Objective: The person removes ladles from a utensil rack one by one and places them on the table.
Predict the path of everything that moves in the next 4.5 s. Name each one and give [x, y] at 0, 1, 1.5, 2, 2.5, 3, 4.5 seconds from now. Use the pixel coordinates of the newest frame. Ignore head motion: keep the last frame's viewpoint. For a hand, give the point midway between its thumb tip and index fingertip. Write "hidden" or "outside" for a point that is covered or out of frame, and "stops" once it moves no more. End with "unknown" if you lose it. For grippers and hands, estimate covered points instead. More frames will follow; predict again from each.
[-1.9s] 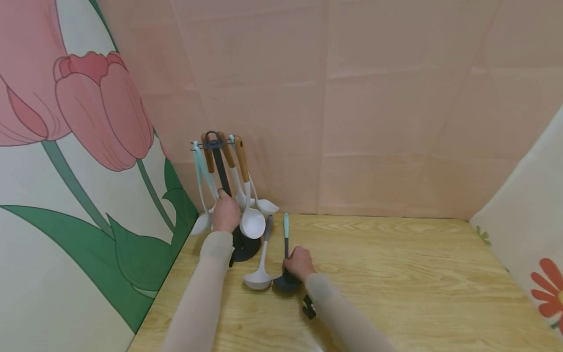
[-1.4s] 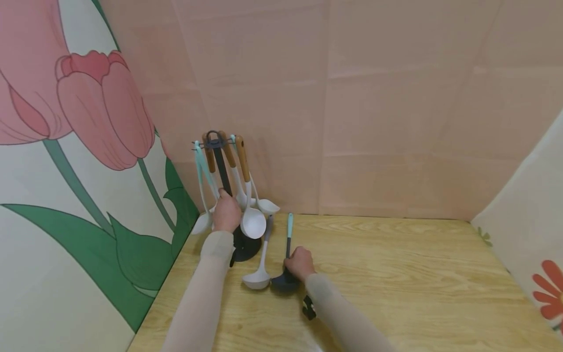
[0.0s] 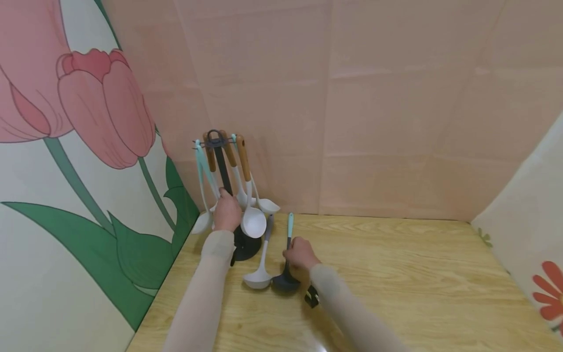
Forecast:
white ladle with wooden handle: [249, 192] [248, 191] [249, 191] [249, 192] [249, 193] [251, 198] [240, 207]
right hand: [297, 255] [265, 219] [265, 206] [262, 205] [258, 204] [257, 206] [250, 217]

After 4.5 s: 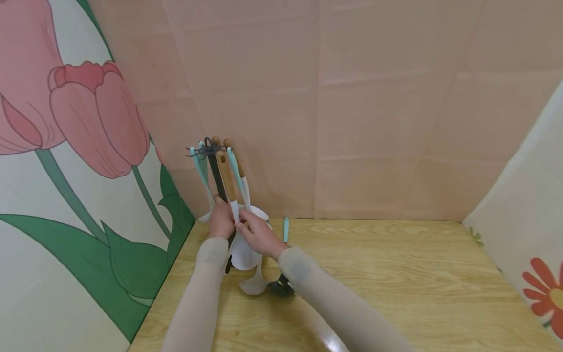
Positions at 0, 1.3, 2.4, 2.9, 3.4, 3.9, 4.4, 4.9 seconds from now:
white ladle with wooden handle: [235, 212] [237, 213] [239, 216] [240, 216] [242, 216] [247, 218] [257, 218] [268, 220]
right hand: [245, 222] [247, 226] [247, 228] [248, 230] [251, 231] [255, 231] [265, 232] [275, 233]

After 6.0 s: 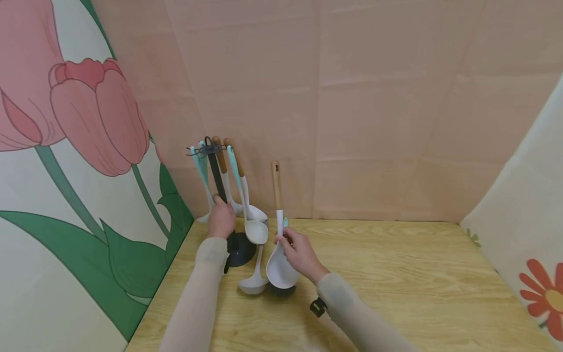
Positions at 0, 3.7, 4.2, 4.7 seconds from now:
white ladle with wooden handle: [280, 226] [311, 257] stops
right hand: [286, 237] [557, 271] unknown

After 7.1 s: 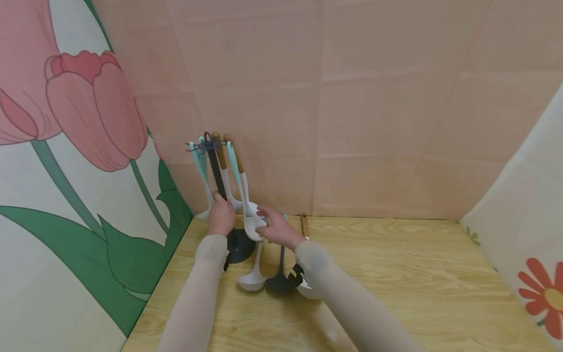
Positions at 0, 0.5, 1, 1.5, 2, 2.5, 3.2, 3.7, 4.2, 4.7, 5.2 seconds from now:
white ladle with teal handle: [242, 195] [242, 195] [242, 196] [243, 199] [243, 202] [243, 205] [239, 210] [235, 214] stops
right hand: [267, 219] [262, 210] [257, 213] [253, 212] [252, 216] [252, 218] [249, 223] [245, 225] stops

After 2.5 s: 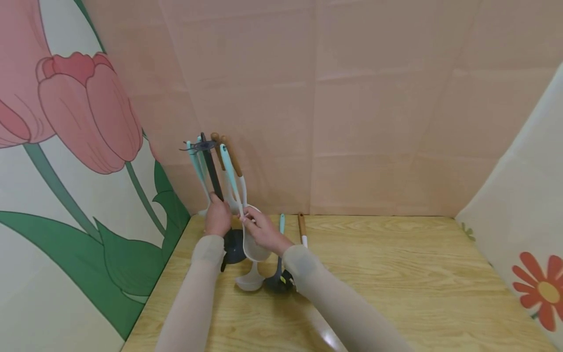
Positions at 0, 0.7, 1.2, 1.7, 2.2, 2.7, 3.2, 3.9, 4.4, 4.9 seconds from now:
white ladle with teal handle: [240, 205] [236, 210] [232, 215] [231, 215] [230, 215] [230, 214] [232, 212] [242, 212] [256, 212] [273, 212]
right hand: [250, 218] [247, 223] [242, 225] [242, 228] [242, 229] [242, 229] [243, 227] [252, 226] [265, 226] [281, 226]

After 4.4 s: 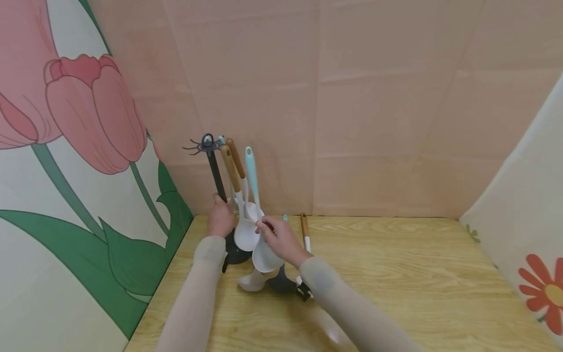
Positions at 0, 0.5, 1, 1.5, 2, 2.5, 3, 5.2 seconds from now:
white ladle with teal handle: [259, 212] [276, 213] [287, 215] [302, 219] [314, 222] [327, 227] [335, 235] hidden
right hand: [267, 226] [284, 227] [294, 228] [309, 231] [321, 231] [334, 236] [343, 244] unknown

